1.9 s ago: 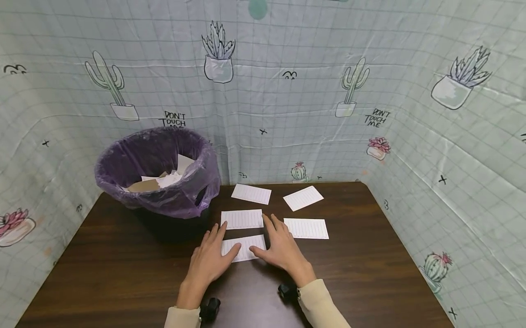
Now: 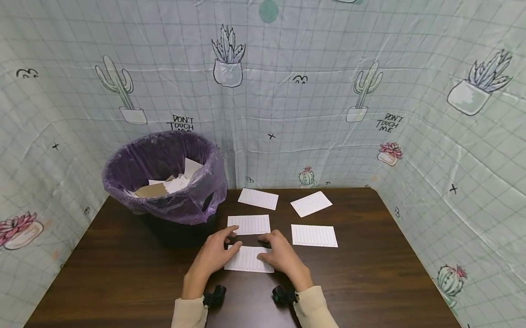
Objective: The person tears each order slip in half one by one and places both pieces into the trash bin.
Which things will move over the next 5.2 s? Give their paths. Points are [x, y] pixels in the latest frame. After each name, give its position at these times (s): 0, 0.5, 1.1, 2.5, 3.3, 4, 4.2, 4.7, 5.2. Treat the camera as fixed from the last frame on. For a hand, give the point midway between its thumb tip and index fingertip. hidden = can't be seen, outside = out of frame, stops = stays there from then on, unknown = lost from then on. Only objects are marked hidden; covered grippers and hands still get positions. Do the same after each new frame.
white lined order slip: [249, 259] [252, 261] [253, 262] [256, 258] [256, 257] [255, 255] [255, 255] [255, 252] [257, 247]
left hand: [243, 233] [246, 234] [248, 236] [256, 245] [256, 245] [255, 244] [255, 243] [254, 241] [248, 238]
right hand: [261, 246] [263, 251] [264, 253] [260, 246] [259, 245] [259, 245] [259, 245] [262, 239] [272, 233]

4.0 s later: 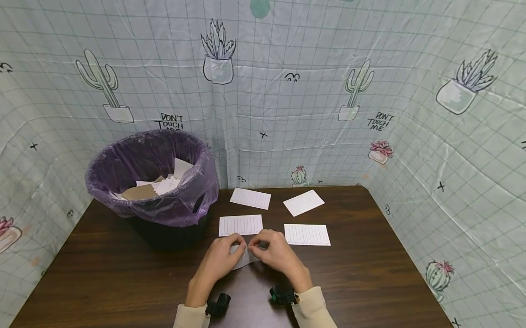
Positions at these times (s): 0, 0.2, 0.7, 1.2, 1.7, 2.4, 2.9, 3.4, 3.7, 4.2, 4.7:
white lined order slip: [247, 256] [247, 256] [247, 253] [250, 248] [252, 246] [252, 245] [255, 245] [254, 242] [254, 241] [252, 239] [249, 238]
left hand: [248, 244] [247, 244] [246, 241] [241, 239] [237, 239] [237, 237] stops
right hand: [251, 246] [251, 246] [255, 240] [265, 233] [271, 231] [272, 230] [274, 227] [274, 227] [275, 227] stops

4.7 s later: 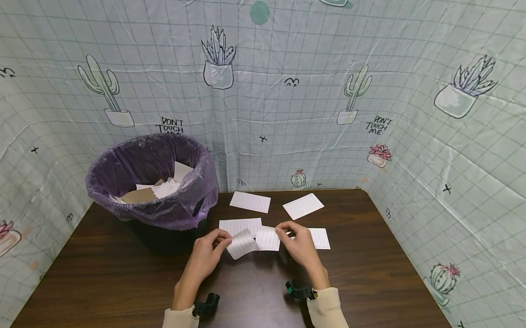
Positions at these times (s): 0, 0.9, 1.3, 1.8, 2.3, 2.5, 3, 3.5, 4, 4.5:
white lined order slip: [248, 241] [246, 240] [244, 240] [238, 241] [236, 240] [236, 241] [231, 246] [234, 249] [231, 247] [231, 244]

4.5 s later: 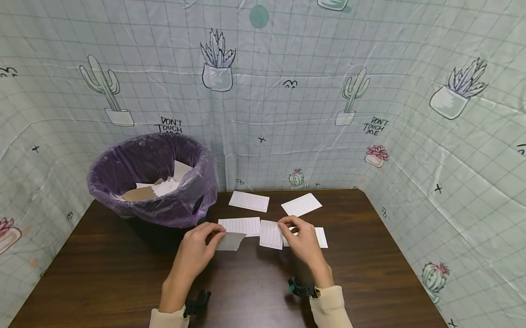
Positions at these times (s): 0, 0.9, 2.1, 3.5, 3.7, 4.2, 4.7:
white lined order slip: [229, 241] [221, 223] [186, 184] [133, 177] [132, 181] [135, 180] [141, 185]
torn half of white lined slip: [271, 234] [256, 216] [239, 195] [195, 165] [192, 164] [185, 162] [181, 163]
left hand: [227, 232] [214, 216] [174, 179] [117, 168] [115, 171] [119, 171] [126, 176]
right hand: [281, 222] [267, 203] [251, 184] [209, 152] [206, 151] [198, 148] [193, 148]

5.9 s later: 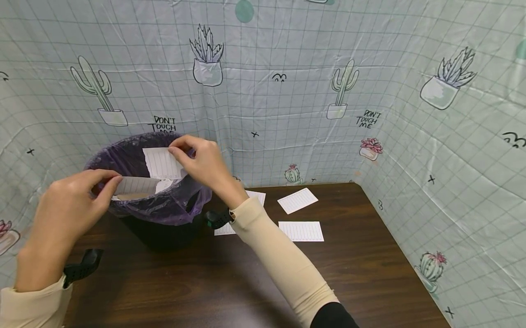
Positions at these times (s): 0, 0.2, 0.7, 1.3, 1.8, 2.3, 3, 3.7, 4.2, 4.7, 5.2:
left hand: [122, 177] [122, 177] [121, 176] [119, 174] [119, 174] [136, 178] [200, 207] [218, 227] [221, 231] [220, 230] [226, 230]
right hand: [174, 150] [173, 151] [173, 151] [174, 156] [175, 155] [190, 154] [233, 178] [243, 205] [243, 211] [242, 215] [245, 224]

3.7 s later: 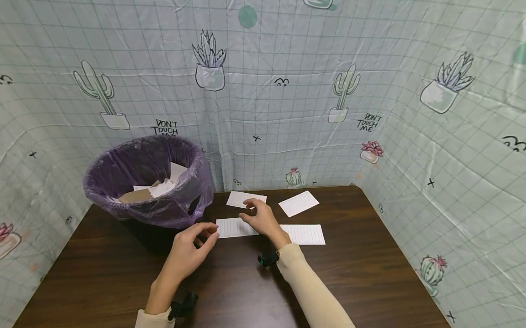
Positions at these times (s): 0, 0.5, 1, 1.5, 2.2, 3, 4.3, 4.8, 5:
white lined order slip: [238, 227] [236, 227] [236, 229] [240, 235] [242, 243] [242, 253] [239, 257] stops
left hand: [220, 230] [224, 235] [222, 234] [227, 234] [233, 234] [238, 238] [244, 247] stops
right hand: [244, 208] [244, 214] [244, 218] [247, 227] [247, 231] [250, 241] [246, 246] stops

